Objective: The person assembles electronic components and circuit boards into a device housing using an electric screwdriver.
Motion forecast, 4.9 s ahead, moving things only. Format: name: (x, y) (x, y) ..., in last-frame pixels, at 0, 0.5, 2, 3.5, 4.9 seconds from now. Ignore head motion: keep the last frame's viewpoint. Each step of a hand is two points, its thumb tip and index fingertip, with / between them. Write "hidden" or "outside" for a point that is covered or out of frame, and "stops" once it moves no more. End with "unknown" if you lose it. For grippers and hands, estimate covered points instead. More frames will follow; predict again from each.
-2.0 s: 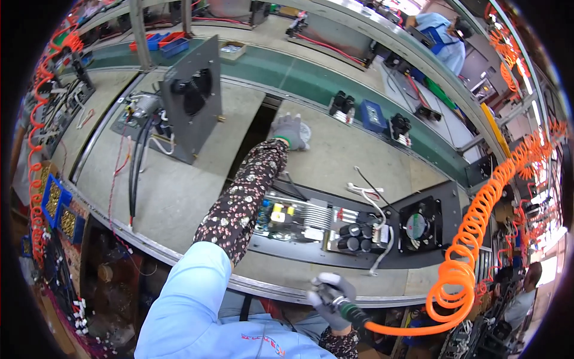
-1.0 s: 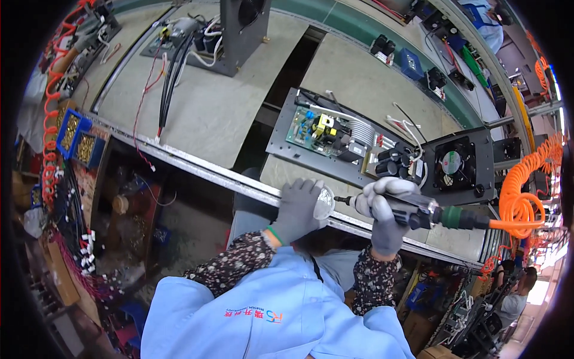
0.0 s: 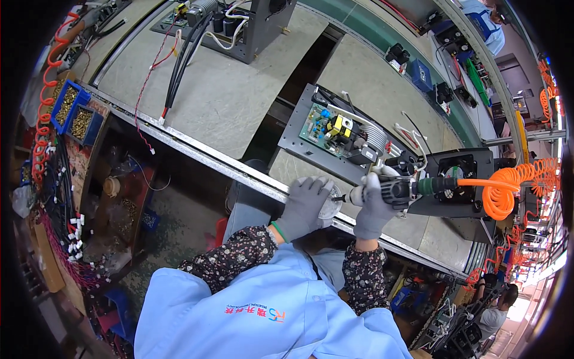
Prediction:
pneumatic screwdriver: (391, 190) (379, 213) (401, 193) (375, 210) (378, 98)
right hand: (367, 178)/(381, 170) (348, 204)/(358, 194) (372, 176)/(385, 164) (340, 201)/(350, 189) (359, 93)/(365, 85)

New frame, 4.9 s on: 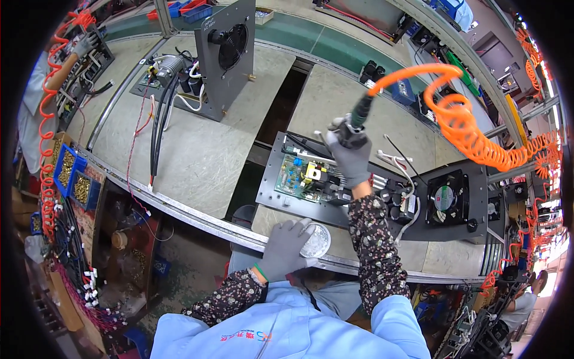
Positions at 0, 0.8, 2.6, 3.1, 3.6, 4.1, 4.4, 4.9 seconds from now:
pneumatic screwdriver: (351, 132) (360, 128) (365, 234) (353, 245) (362, 234) (350, 239) (358, 185) (319, 150)
right hand: (330, 132)/(335, 121) (334, 127)/(342, 116) (327, 230)/(336, 217) (320, 240)/(327, 227) (325, 229)/(336, 216) (318, 234)/(328, 222) (311, 178)/(325, 160) (288, 152)/(298, 135)

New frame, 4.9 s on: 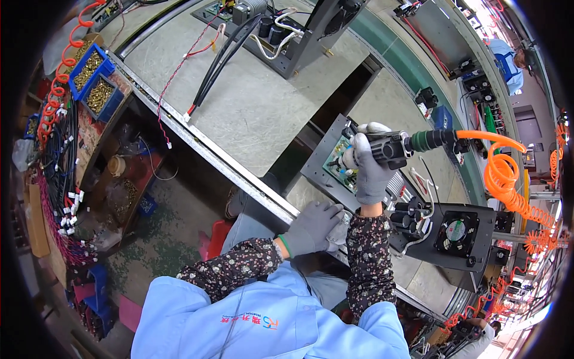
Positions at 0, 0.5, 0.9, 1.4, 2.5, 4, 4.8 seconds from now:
pneumatic screwdriver: (387, 149) (379, 144) (379, 141) (377, 142) (398, 234) (446, 204) (397, 113)
right hand: (359, 138)/(372, 127) (350, 135)/(363, 125) (349, 134)/(360, 123) (354, 136)/(364, 124) (372, 219)/(386, 210) (411, 184)/(423, 171) (369, 107)/(376, 101)

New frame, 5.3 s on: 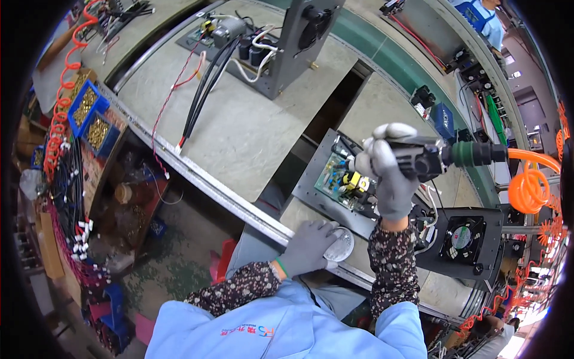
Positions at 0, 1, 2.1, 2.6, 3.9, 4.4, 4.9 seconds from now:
pneumatic screwdriver: (418, 158) (366, 166) (455, 338) (422, 337) (408, 319) (432, 319) hidden
small round dish of screws: (338, 244) (343, 242) (341, 243) (348, 255) (455, 205) hidden hidden
short white sleeved cable: (427, 247) (427, 247) (427, 247) (427, 247) (427, 247) (427, 247) (441, 267)
left hand: (331, 262)/(339, 232) (336, 262)/(342, 231) (326, 261)/(334, 229) (321, 252)/(334, 223) (446, 205)/(450, 189) (405, 186)/(398, 166) (434, 197)/(430, 196)
right hand: (373, 147)/(385, 129) (341, 157)/(352, 146) (425, 327)/(437, 322) (423, 327)/(427, 328) (403, 311)/(404, 321) (403, 280)/(414, 273) (445, 302)/(447, 279)

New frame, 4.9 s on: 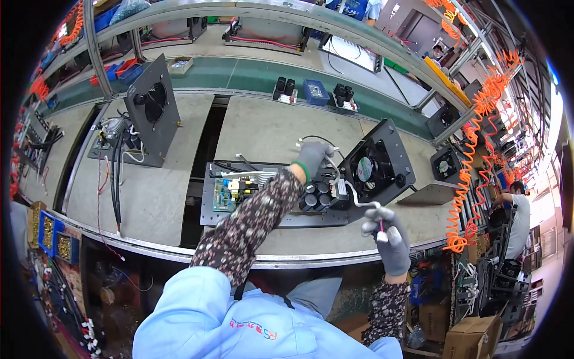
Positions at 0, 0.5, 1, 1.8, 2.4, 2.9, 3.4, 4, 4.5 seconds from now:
long white sleeved cable: (330, 162) (311, 228) stops
short white sleeved cable: (361, 203) (353, 182) (303, 175) (300, 176) (295, 175) (294, 175) (304, 175) stops
thin black fan wire: (317, 137) (317, 137) (317, 137) (317, 137) (317, 137) (317, 137) (310, 153) (301, 158) (302, 176)
left hand: (328, 154)/(325, 155) (315, 268)/(320, 257) (315, 267)/(321, 259) (320, 270)/(321, 263) stops
right hand: (388, 229)/(374, 208) (363, 178)/(364, 169) (298, 178)/(304, 175) (298, 184)/(305, 181) (300, 182)/(308, 180) (300, 183)/(307, 182) (303, 149)/(311, 150) (299, 157)/(304, 156) (300, 174)/(308, 172)

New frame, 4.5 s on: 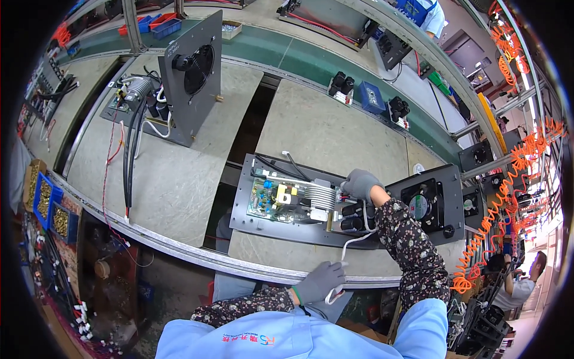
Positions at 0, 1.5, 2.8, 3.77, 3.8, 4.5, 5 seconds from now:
thin black fan wire: (346, 190) (345, 188) (381, 192) hidden hidden hidden hidden
right hand: (343, 186)/(349, 185) (342, 188)/(348, 188) (288, 150)/(291, 148) (304, 171)/(300, 165) (303, 172)/(300, 167) (304, 181)/(301, 179) (300, 177)/(298, 176)

